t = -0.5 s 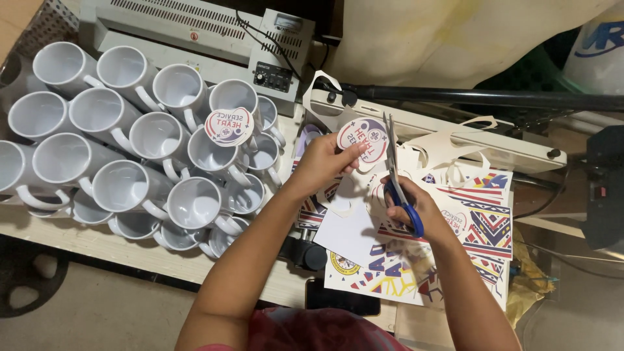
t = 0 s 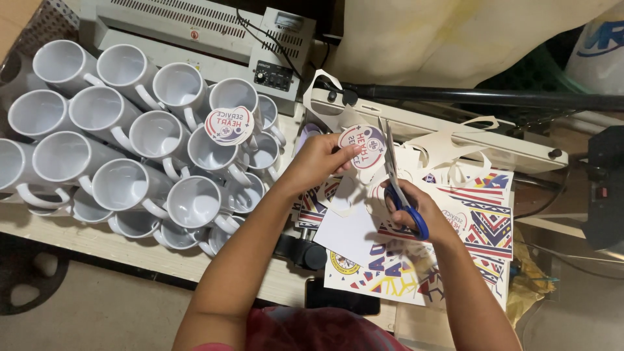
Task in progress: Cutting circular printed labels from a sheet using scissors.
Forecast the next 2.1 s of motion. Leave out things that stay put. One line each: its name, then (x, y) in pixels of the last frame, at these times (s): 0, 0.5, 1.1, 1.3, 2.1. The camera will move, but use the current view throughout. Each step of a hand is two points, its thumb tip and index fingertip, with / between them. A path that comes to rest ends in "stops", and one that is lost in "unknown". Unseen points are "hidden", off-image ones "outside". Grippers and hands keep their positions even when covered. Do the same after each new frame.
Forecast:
blue-handled scissors: (397, 189) (392, 193) (392, 181) (358, 125) (248, 92)
round printed label: (362, 146) (356, 146) (330, 157) (310, 151) (233, 130)
printed paper strip with cutouts: (357, 187) (355, 186) (334, 192) (322, 167) (374, 122)
left hand: (359, 149)/(357, 158) (353, 148)/(352, 151) (322, 150)/(332, 138) (312, 153)/(325, 129) (228, 121)/(227, 112)
right hand: (393, 219)/(382, 188) (384, 221)/(381, 194) (420, 221)/(374, 197) (330, 152)/(347, 113) (239, 118)/(248, 83)

